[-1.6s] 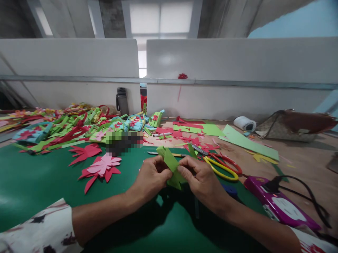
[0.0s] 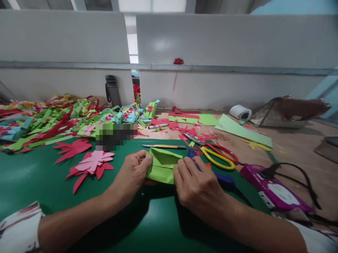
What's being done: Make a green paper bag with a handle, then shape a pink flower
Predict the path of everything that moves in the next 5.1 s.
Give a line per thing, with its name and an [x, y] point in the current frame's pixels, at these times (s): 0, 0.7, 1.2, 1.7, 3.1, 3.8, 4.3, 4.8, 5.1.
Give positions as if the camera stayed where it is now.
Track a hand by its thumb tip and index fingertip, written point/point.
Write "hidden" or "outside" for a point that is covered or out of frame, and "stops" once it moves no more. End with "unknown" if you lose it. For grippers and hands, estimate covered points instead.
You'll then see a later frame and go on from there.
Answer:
green paper bag: [163, 167] [164, 162] [167, 165] [168, 163] [170, 155] [174, 162] [171, 173] stops
left hand: [157, 155]/[158, 162] [172, 170]/[172, 166] [174, 175]/[173, 183] [168, 167]/[165, 176] [175, 162]/[171, 171] [175, 165]/[170, 172] [170, 169]/[174, 171] [173, 166]/[171, 174] [172, 166]/[169, 174]
right hand: [179, 173]/[175, 167] [179, 172]/[174, 171] [177, 173]/[173, 167] [179, 170]/[177, 178] [183, 164]/[183, 174] [182, 165]/[178, 167] [185, 166]/[179, 170] [183, 164]/[178, 168] [178, 162]/[174, 166]

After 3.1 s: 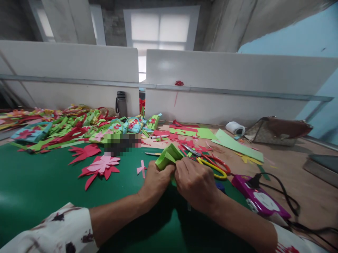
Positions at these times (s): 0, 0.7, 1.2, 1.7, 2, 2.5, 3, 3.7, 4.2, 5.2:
green paper bag: [170, 160] [173, 166] [170, 175] [170, 176] [168, 176] [169, 176] [169, 175] [170, 160] [167, 153] [166, 156]
left hand: [173, 166]/[170, 173] [173, 168]/[168, 173] [168, 172]/[172, 174] [171, 169]/[170, 176] [170, 169]/[168, 176] [172, 168]/[171, 172] [170, 168]/[168, 174] [172, 161]/[172, 156] [170, 156]/[170, 152] [176, 165]/[175, 155]
right hand: [179, 167]/[179, 176] [179, 167]/[175, 170] [181, 170]/[177, 174] [180, 168]/[176, 172] [176, 166]/[172, 170] [177, 164]/[175, 169] [175, 164]/[173, 169] [181, 159]/[178, 166] [180, 166]/[178, 166] [182, 165]/[181, 167]

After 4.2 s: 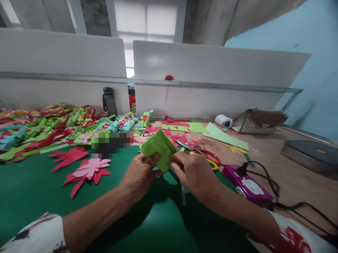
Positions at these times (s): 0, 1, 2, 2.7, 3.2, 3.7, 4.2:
green paper bag: [160, 150] [158, 153] [167, 149] [169, 153] [168, 158] [170, 155] [167, 166]
left hand: [162, 153]/[162, 149] [168, 162]/[167, 151] [163, 157]/[162, 166] [164, 160]/[162, 167] [163, 160]/[163, 170] [164, 160]/[165, 168] [163, 164]/[165, 170]
right hand: [173, 163]/[171, 162] [175, 161]/[174, 164] [175, 161]/[171, 164] [176, 163]/[174, 170] [176, 163]/[173, 168] [171, 165]/[171, 170] [173, 162]/[171, 167]

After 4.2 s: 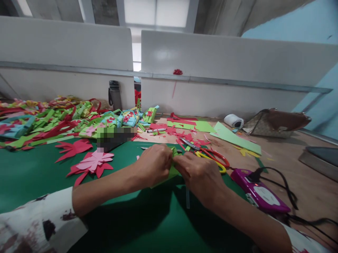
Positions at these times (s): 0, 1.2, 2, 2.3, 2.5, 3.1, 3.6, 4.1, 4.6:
green paper bag: [172, 166] [176, 159] [176, 157] [177, 157] [176, 160] [175, 158] [176, 158] [174, 162] [174, 162]
right hand: [178, 162]/[175, 167] [183, 167]/[178, 171] [178, 170]/[175, 175] [181, 173]/[178, 178] [178, 171]/[176, 178] [177, 170]/[176, 178] [179, 171]/[176, 176] [176, 174]/[172, 174] [179, 174]/[174, 174]

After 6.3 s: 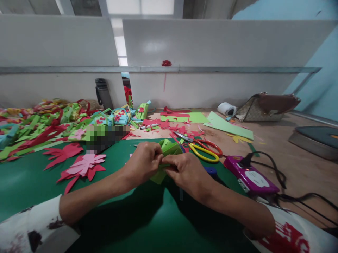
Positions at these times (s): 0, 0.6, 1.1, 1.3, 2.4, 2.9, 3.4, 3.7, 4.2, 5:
green paper bag: [165, 156] [166, 154] [166, 154] [166, 154] [168, 147] [168, 146] [170, 147] [170, 147] [170, 146] [172, 149]
left hand: [158, 157]/[161, 163] [158, 156]/[160, 162] [159, 156]/[161, 162] [158, 156]/[161, 162] [159, 162]/[159, 168] stops
right hand: [168, 169]/[166, 175] [167, 168]/[163, 174] [168, 169]/[164, 174] [165, 169]/[162, 174] [168, 162]/[171, 172] [166, 163]/[161, 166] [171, 164]/[170, 174] [167, 166]/[166, 172] [164, 167]/[160, 170] [165, 171]/[159, 176]

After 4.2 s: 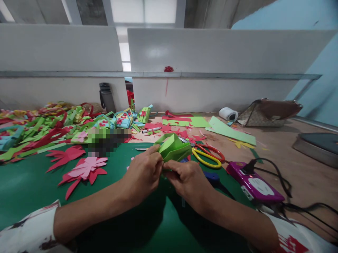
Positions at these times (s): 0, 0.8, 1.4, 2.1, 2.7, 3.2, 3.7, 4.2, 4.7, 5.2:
green paper bag: [172, 151] [174, 154] [174, 154] [168, 150] [166, 150] [167, 155] [168, 155] [168, 155] [164, 155] [163, 152]
left hand: [159, 161]/[158, 173] [160, 162]/[160, 173] [160, 161]/[159, 173] [148, 159]/[155, 163] [159, 157]/[159, 163] [160, 155]/[161, 165] [160, 155]/[160, 164] [159, 157]/[162, 166] [155, 154]/[158, 163] [154, 150]/[156, 158]
right hand: [166, 172]/[162, 175] [167, 176]/[161, 181] [167, 175]/[161, 182] [174, 164]/[168, 162] [172, 163]/[175, 174] [169, 170]/[163, 168] [165, 174]/[155, 166] [164, 170]/[161, 174] [168, 166]/[167, 168] [180, 152]/[184, 158]

